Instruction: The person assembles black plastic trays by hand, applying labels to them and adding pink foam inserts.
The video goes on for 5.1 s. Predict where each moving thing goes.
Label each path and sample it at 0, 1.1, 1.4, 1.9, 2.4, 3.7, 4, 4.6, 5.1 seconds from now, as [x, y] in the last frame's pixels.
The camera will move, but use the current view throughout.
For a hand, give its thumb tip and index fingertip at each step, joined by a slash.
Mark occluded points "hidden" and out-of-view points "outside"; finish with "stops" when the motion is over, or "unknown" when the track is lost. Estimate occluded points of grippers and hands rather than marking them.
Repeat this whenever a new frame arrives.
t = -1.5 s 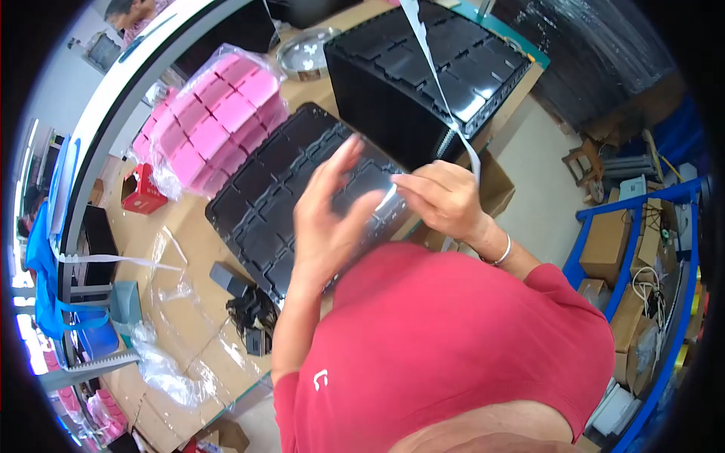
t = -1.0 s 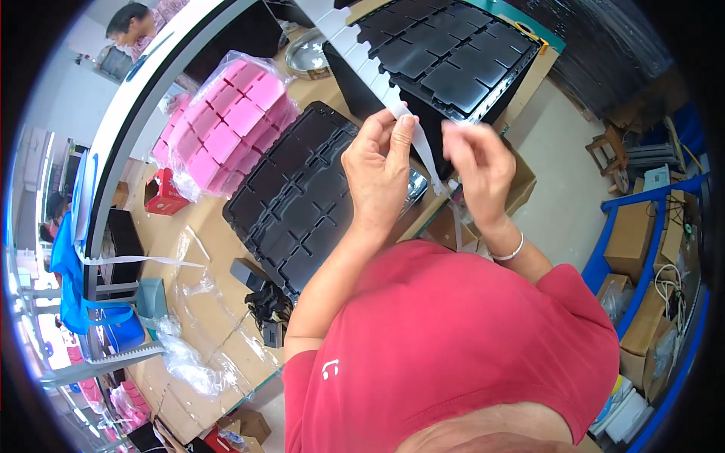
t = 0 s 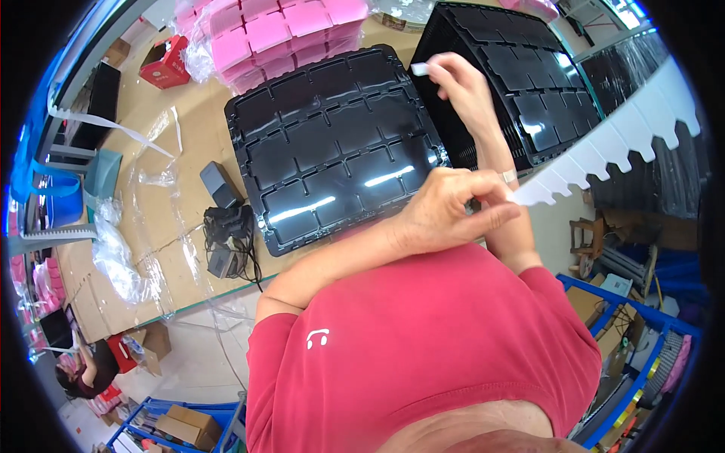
white label backing strip: [612, 138] [594, 117] [581, 97] [584, 99] [568, 78] [579, 100] [542, 46] [557, 51] [554, 58]
small white label: [420, 69] [383, 65] [381, 68] [374, 58] hidden hidden hidden hidden hidden
left hand: [512, 214]/[506, 207] [496, 166]/[493, 167] [499, 170]/[488, 175] [494, 173]/[491, 173] [482, 152]/[478, 148] [468, 170]/[461, 170] [436, 138]/[430, 142] [443, 133]/[435, 140] [453, 142]/[442, 149]
right hand: [430, 68]/[428, 68] [387, 67]/[393, 60] [378, 65]/[377, 61] [372, 47]/[367, 39] [494, 198]/[489, 190] [260, 95]/[264, 89] [259, 102]/[258, 96] [261, 104]/[258, 97] [256, 100]/[256, 98]

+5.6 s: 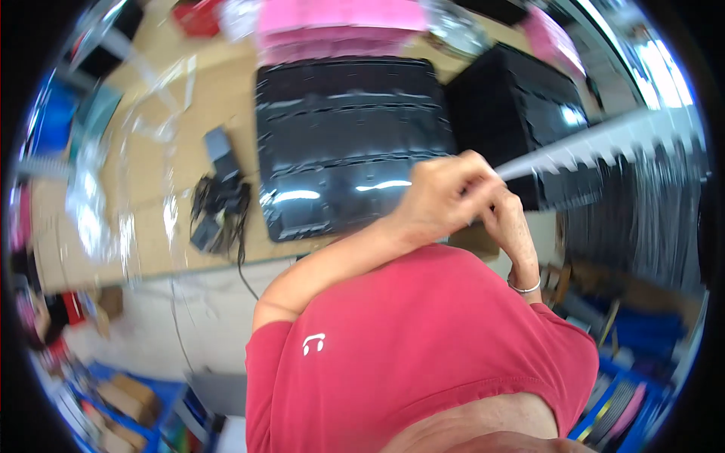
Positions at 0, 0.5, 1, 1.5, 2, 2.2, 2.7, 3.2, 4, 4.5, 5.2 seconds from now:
white label backing strip: [600, 142] [601, 111] [573, 127] [616, 288] [619, 253] [618, 254] [616, 250] [619, 263] [597, 153] [607, 148] [629, 243]
small white label: hidden hidden [551, 267] [441, 186] [431, 184] [430, 182] [430, 183] [431, 185] hidden hidden hidden
left hand: [493, 187]/[492, 180] [500, 185]/[494, 179] [503, 191]/[499, 188] [534, 309]/[524, 297] [538, 288]/[528, 273] [539, 287]/[526, 274] [540, 282]/[529, 268] [544, 291]/[527, 278] [502, 216]/[495, 214] [509, 213]/[497, 212] [530, 288]/[522, 273]
right hand: [475, 200]/[477, 193] [533, 175]/[553, 162] [553, 263]/[552, 266] [446, 183]/[449, 178] [433, 177]/[434, 174] [431, 180]/[432, 173] [429, 181]/[431, 172] [429, 178]/[432, 176] [566, 211]/[571, 182] [570, 196]/[576, 189] [388, 150]/[386, 151]

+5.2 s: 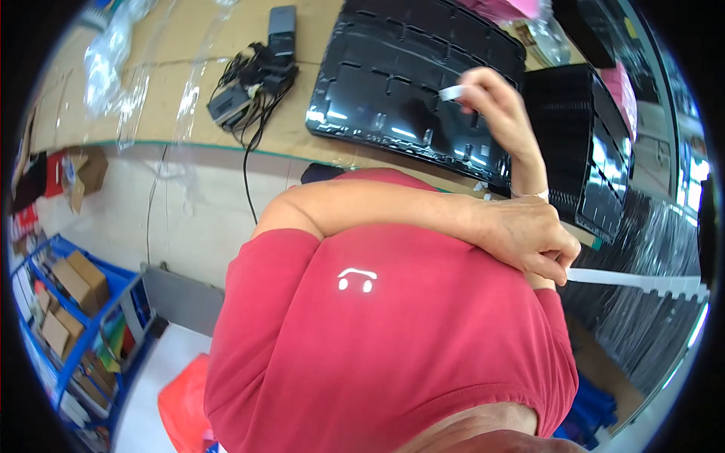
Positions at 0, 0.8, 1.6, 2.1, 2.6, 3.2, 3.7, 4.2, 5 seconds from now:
white label backing strip: [640, 282] [665, 227] [663, 225] [646, 220] [654, 244] [636, 152] stops
pink foam insert sheet: outside outside outside outside outside outside outside outside [481, 7]
small white label: [451, 93] [350, 106] [350, 110] hidden hidden hidden hidden hidden hidden
left hand: [557, 279]/[552, 262] [564, 219]/[553, 210] [563, 220]/[550, 209] [567, 226]/[560, 211] [550, 237]/[540, 227] [456, 44]/[472, 18] outside outside [418, 33]/[430, 25]
right hand: [467, 92]/[463, 92] [350, 103]/[356, 93] [349, 100]/[353, 96] [516, 203]/[522, 190] [548, 246]/[555, 241] [521, 24]/[539, 19] [470, 1]/outside outside [494, 78]/[497, 68]

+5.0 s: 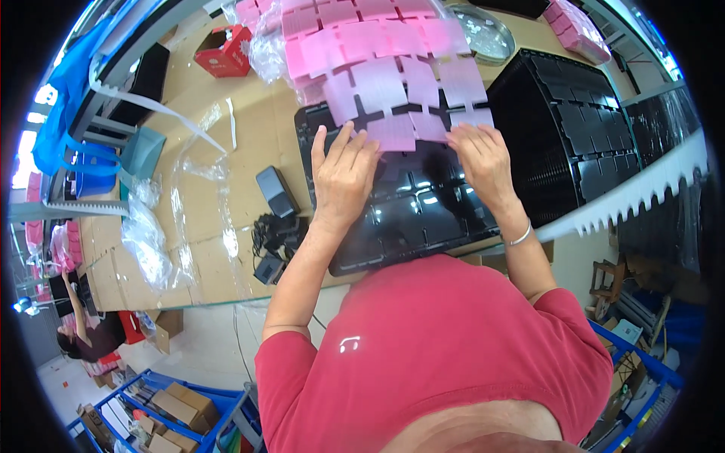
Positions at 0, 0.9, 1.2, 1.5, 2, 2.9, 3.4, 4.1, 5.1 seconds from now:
pink foam insert sheet: [402, 91] [395, 160] [399, 168] [404, 173] [395, 166] [408, 174] [402, 173] stops
left hand: [371, 151]/[374, 141] [364, 223]/[363, 212] [352, 230]/[360, 216] [353, 235]/[363, 225] [344, 228]/[353, 214] [361, 267]/[348, 224] [385, 255]/[346, 220] [389, 265]/[363, 223] [367, 192]/[323, 155]
right hand: [455, 144]/[451, 134] [459, 212]/[459, 193] [481, 189]/[477, 177] [482, 196]/[476, 189] [475, 188]/[470, 173] [492, 244]/[504, 209] [471, 236]/[484, 202] [464, 244]/[473, 211] unknown

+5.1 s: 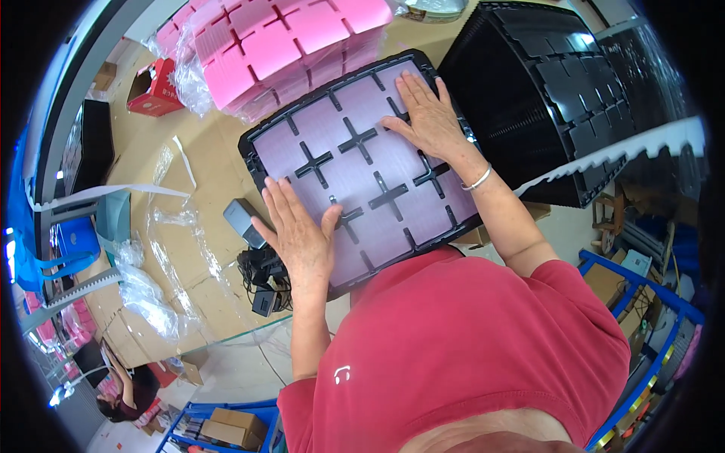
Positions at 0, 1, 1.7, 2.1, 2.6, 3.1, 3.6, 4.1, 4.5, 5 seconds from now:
black plastic tray: [365, 172] [365, 172] [365, 172] [365, 172] [365, 172] [365, 172] [367, 164] [367, 145] [465, 127] [556, 77]
pink foam insert sheet: [365, 172] [365, 172] [365, 172] [365, 172] [365, 172] [365, 172] [372, 171] [380, 159] [511, 161] hidden
left hand: [335, 205]/[278, 180] [300, 153]/[264, 135] [287, 158]/[254, 145] [357, 251]/[330, 215] [358, 277]/[326, 252] [365, 269]/[316, 243] [307, 269]/[281, 249] [280, 262]/[271, 242] [210, 311]/[209, 274] [234, 254]/[231, 230]

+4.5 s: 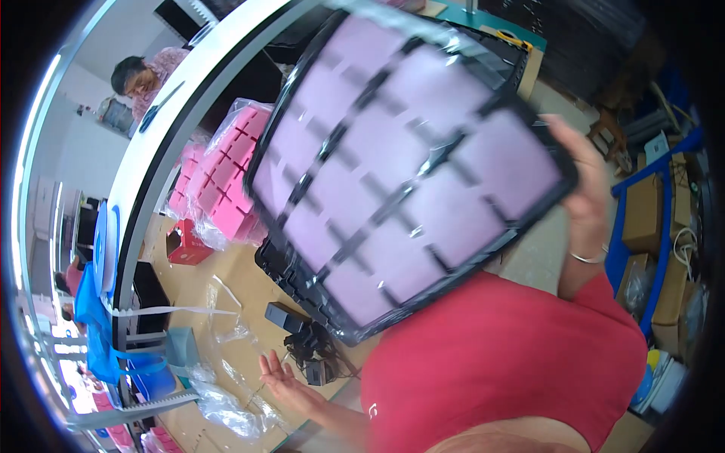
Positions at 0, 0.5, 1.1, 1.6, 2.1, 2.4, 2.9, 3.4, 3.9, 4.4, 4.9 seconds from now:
white label backing strip: [432, 123] [432, 123] [432, 123] [432, 123] [432, 123] [379, 126] [406, 122] [414, 123] [429, 116] [483, 4] [582, 34]
black plastic tray: [402, 170] [440, 74] stops
small white label: hidden hidden hidden hidden hidden hidden hidden hidden [453, 217] [322, 168] [342, 153]
left hand: [260, 376]/[259, 355] [265, 328]/[263, 316] [281, 335]/[279, 327] [290, 333]/[286, 326] [358, 243]/[349, 226] [425, 186]/[406, 139] [457, 212]/[429, 164] [452, 181]/[447, 178] [457, 176]/[447, 184] [494, 151]/[484, 142] [517, 186]/[507, 165]
right hand: [572, 117]/[540, 115] [537, 71]/[535, 56] [455, 133]/[455, 118] [452, 141]/[450, 121] [443, 182]/[436, 157] [450, 254]/[441, 250] [455, 186]/[451, 167] [459, 184]/[452, 162] [459, 212]/[465, 210] [319, 161]/[319, 155] [339, 150]/[338, 147]

